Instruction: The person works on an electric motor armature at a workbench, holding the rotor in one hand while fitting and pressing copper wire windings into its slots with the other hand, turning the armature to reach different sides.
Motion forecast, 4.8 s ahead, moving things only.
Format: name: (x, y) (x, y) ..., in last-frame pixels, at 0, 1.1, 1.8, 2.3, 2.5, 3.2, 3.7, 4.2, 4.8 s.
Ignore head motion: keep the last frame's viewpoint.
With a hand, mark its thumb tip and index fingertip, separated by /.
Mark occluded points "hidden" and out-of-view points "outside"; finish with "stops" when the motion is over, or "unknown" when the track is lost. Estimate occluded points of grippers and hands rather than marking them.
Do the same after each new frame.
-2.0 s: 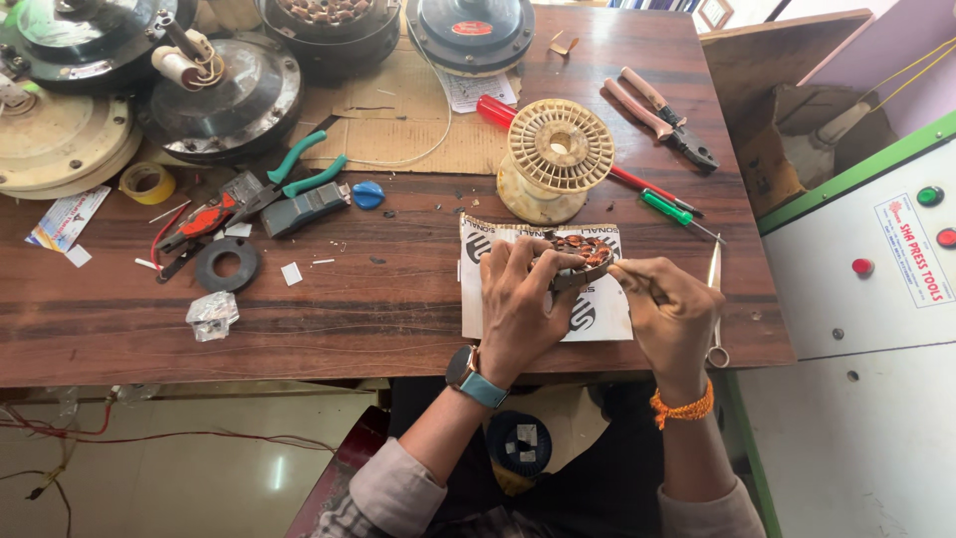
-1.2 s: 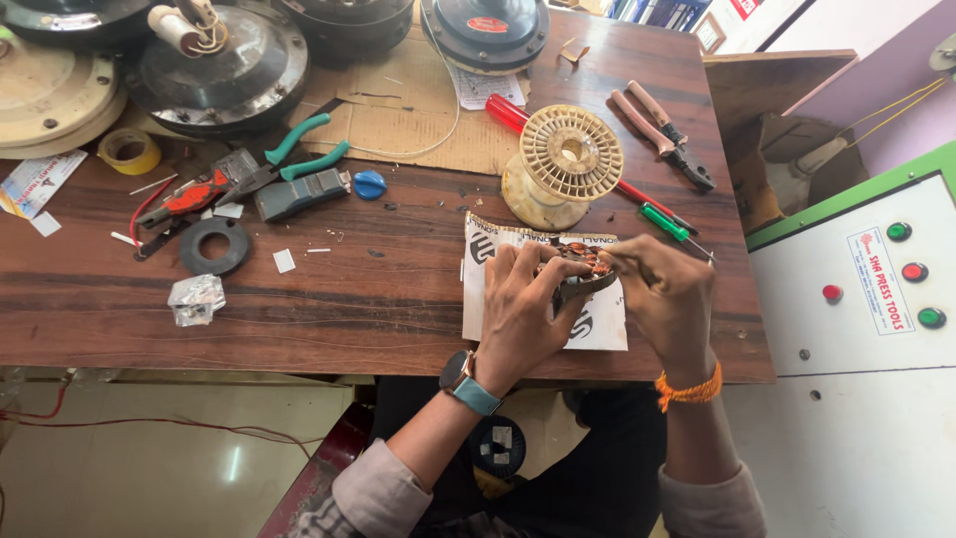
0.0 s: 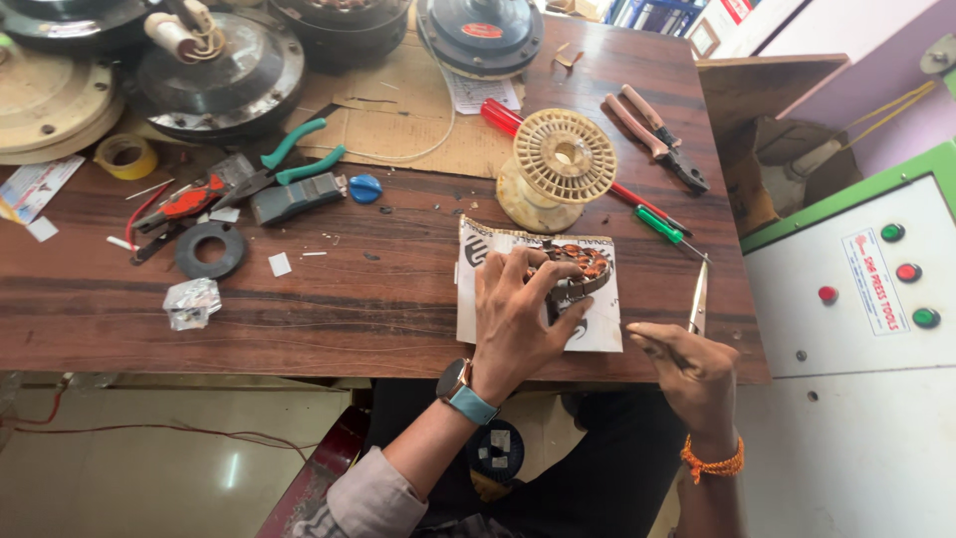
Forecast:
thin copper winding wire: (629, 330) (559, 233) (556, 317) (592, 310) (592, 291) (598, 287) (599, 259) (568, 254) (569, 321)
left hand: (588, 305)/(576, 271) (562, 272)/(519, 196) (540, 291)/(523, 235) (559, 301)/(568, 267) (557, 301)/(568, 266) (572, 304)/(579, 276) (568, 309)/(578, 281) (565, 276)/(538, 205) (578, 302)/(563, 235)
right hand: (636, 336)/(636, 321) (559, 232)/(564, 222) (556, 318)/(560, 323) (592, 308)/(597, 305) (599, 294)/(604, 286) (600, 288)/(603, 282) (604, 258)/(603, 255) (573, 257)/(578, 243) (565, 320)/(570, 317)

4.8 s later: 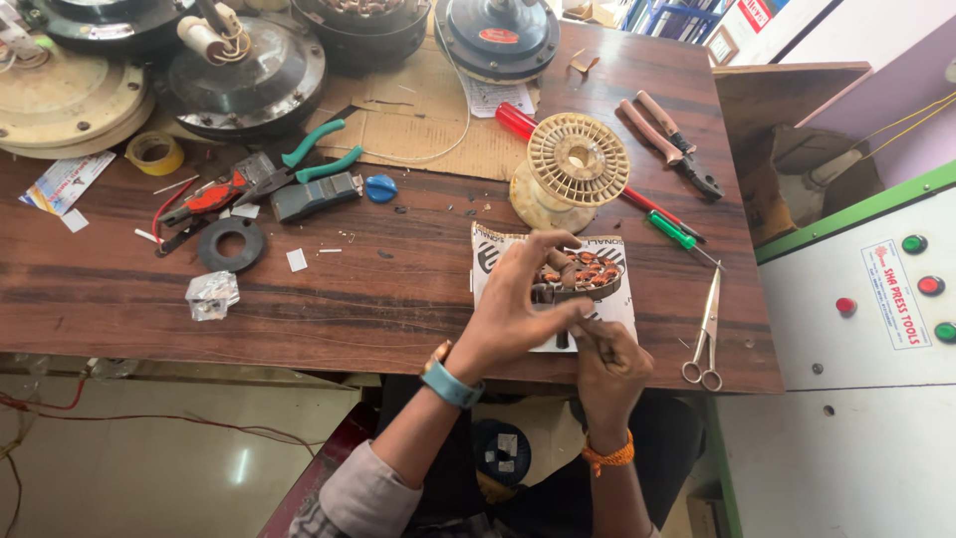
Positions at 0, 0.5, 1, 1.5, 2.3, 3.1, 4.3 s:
thin copper winding wire: (578, 324) (616, 300) (623, 275) (568, 256) (571, 329) (606, 284) (559, 314)
left hand: (587, 304)/(573, 237) (587, 302)/(591, 277) (589, 307)/(591, 277) (569, 272)/(527, 199) (550, 289)/(544, 233) (587, 305)/(586, 274) (557, 293)/(536, 220)
right hand: (574, 323)/(579, 320) (623, 301)/(629, 295) (631, 273)/(629, 268) (572, 257)/(575, 246) (572, 330)/(574, 342) (609, 282)/(616, 275) (563, 317)/(570, 311)

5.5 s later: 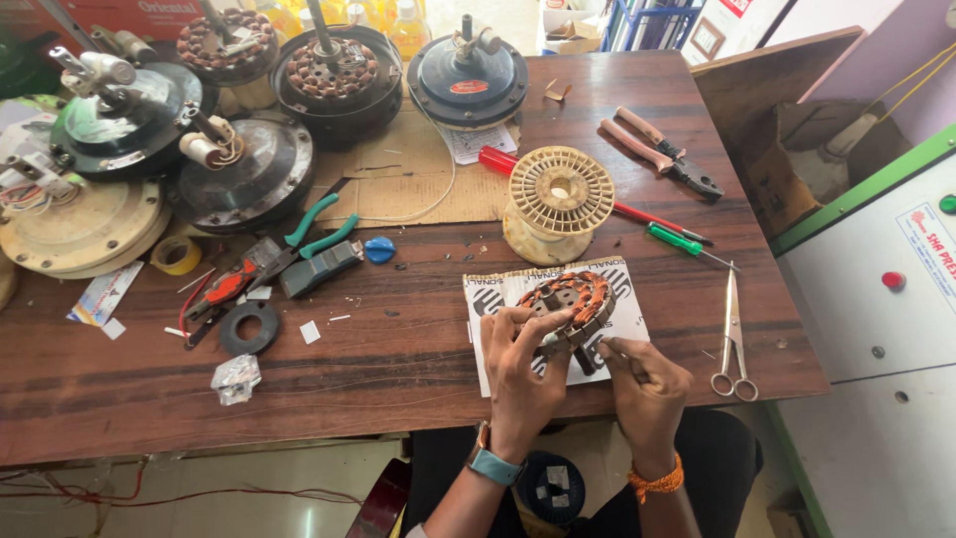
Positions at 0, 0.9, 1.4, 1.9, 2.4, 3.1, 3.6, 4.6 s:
thin copper winding wire: (602, 344) (611, 316) (576, 276) (591, 346) (601, 345) (649, 340) (632, 359) (572, 268)
left hand: (568, 342)/(568, 311) (581, 339)/(593, 304) (580, 317)/(540, 252) (570, 327)/(539, 275) (589, 348)/(577, 300) (610, 365)/(580, 307) (588, 332)/(561, 305) (575, 318)/(547, 259)
right hand: (606, 346)/(608, 340) (615, 320)/(621, 308) (578, 278)/(583, 268) (590, 351)/(595, 346) (605, 350)/(602, 346) (651, 342)/(649, 335) (637, 362)/(635, 356) (572, 275)/(583, 263)

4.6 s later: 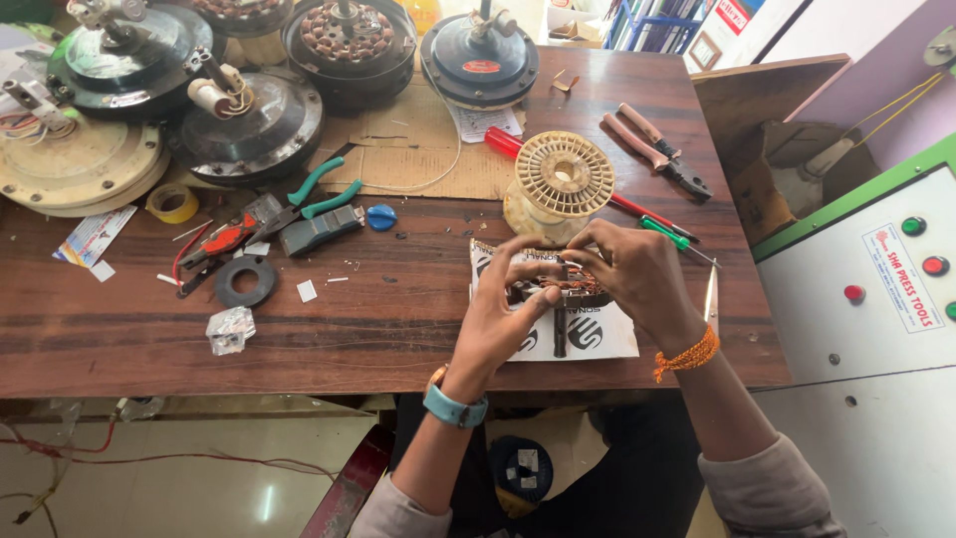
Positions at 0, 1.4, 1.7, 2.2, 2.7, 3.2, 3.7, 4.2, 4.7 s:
thin copper winding wire: (565, 251) (559, 349) (593, 332) (597, 274) (563, 263) (570, 326) (615, 331) (608, 271) (577, 267)
left hand: (564, 298)/(541, 240) (575, 327)/(576, 281) (557, 314)/(565, 284) (568, 315)/(576, 285) (565, 285)/(535, 223) (570, 290)/(566, 264) (578, 312)/(582, 284) (586, 310)/(588, 281) (577, 284)/(548, 219)
right hand: (564, 257)/(575, 247) (557, 350)/(559, 359) (597, 335)/(595, 332) (598, 278)/(607, 271) (566, 265)/(580, 258) (571, 328)/(578, 332) (618, 328)/(620, 331) (605, 271)/(616, 268) (579, 269)/(588, 260)

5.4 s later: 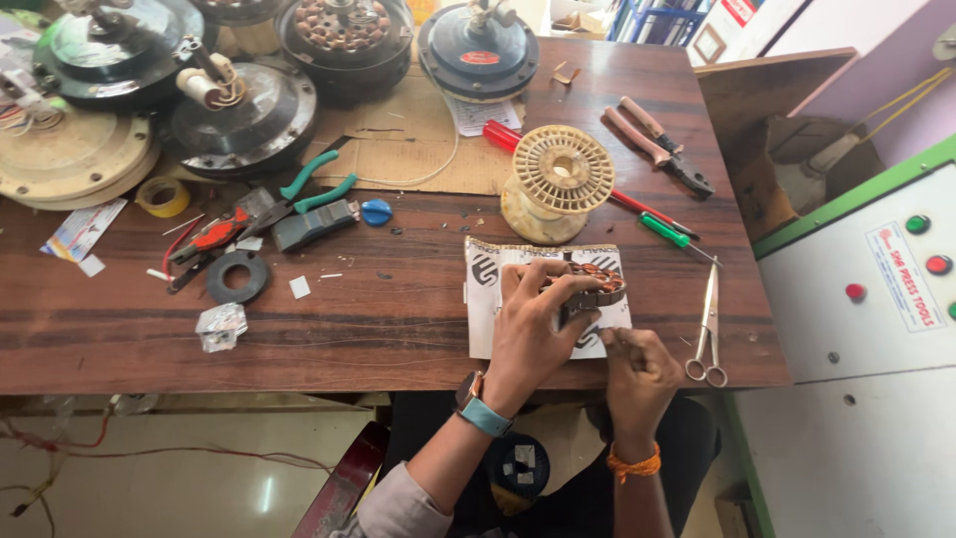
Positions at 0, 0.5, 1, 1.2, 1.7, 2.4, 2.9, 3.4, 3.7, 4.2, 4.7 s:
thin copper winding wire: (603, 332) (609, 292) (621, 298) (621, 278) (580, 251) (590, 338) (614, 301) (589, 260) (574, 256) (570, 333) (623, 311)
left hand: (597, 318)/(597, 282) (591, 307)/(589, 279) (602, 311)/(596, 280) (603, 310)/(597, 280) (572, 275)/(540, 212) (595, 325)/(584, 274) (592, 309)/(591, 279) (591, 311)/(559, 244) (572, 282)/(541, 216) (577, 286)/(577, 259) (591, 308)/(592, 279)
right hand: (606, 330)/(612, 333) (612, 289)/(626, 290) (622, 296)/(637, 297) (625, 276)/(639, 278) (582, 253)/(597, 248) (586, 334)/(593, 338) (616, 304)/(624, 299) (591, 262)/(598, 256) (575, 259)/(587, 251) (574, 334)/(581, 333) (626, 313)/(635, 313)

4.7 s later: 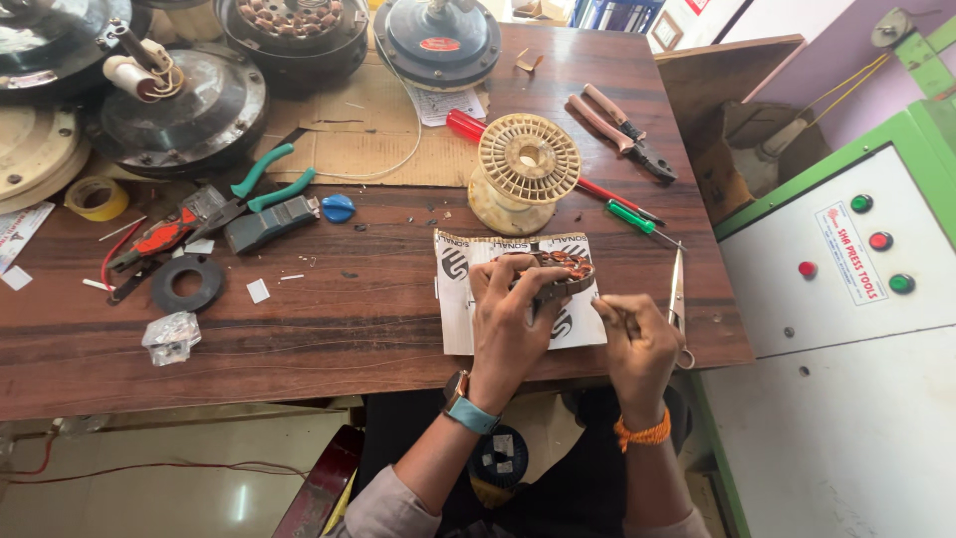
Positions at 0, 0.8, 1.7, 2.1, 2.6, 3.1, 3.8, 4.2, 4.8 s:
thin copper winding wire: (595, 300) (591, 288) (556, 250) (553, 312) (600, 311) (585, 257) (558, 293) (558, 343) (606, 290)
left hand: (563, 299)/(563, 270) (573, 303)/(558, 273) (544, 268)/(511, 201) (550, 276)/(548, 251) (563, 298)/(561, 268) (566, 299)/(561, 266) (549, 281)/(530, 224) (571, 317)/(567, 265) (556, 302)/(556, 270)
right hand: (597, 302)/(607, 301) (593, 289)/(605, 287) (550, 254)/(563, 247) (556, 316)/(562, 315) (604, 313)/(614, 310) (585, 257)/(596, 253) (560, 296)/(574, 290) (554, 338)/(559, 344) (615, 292)/(622, 287)

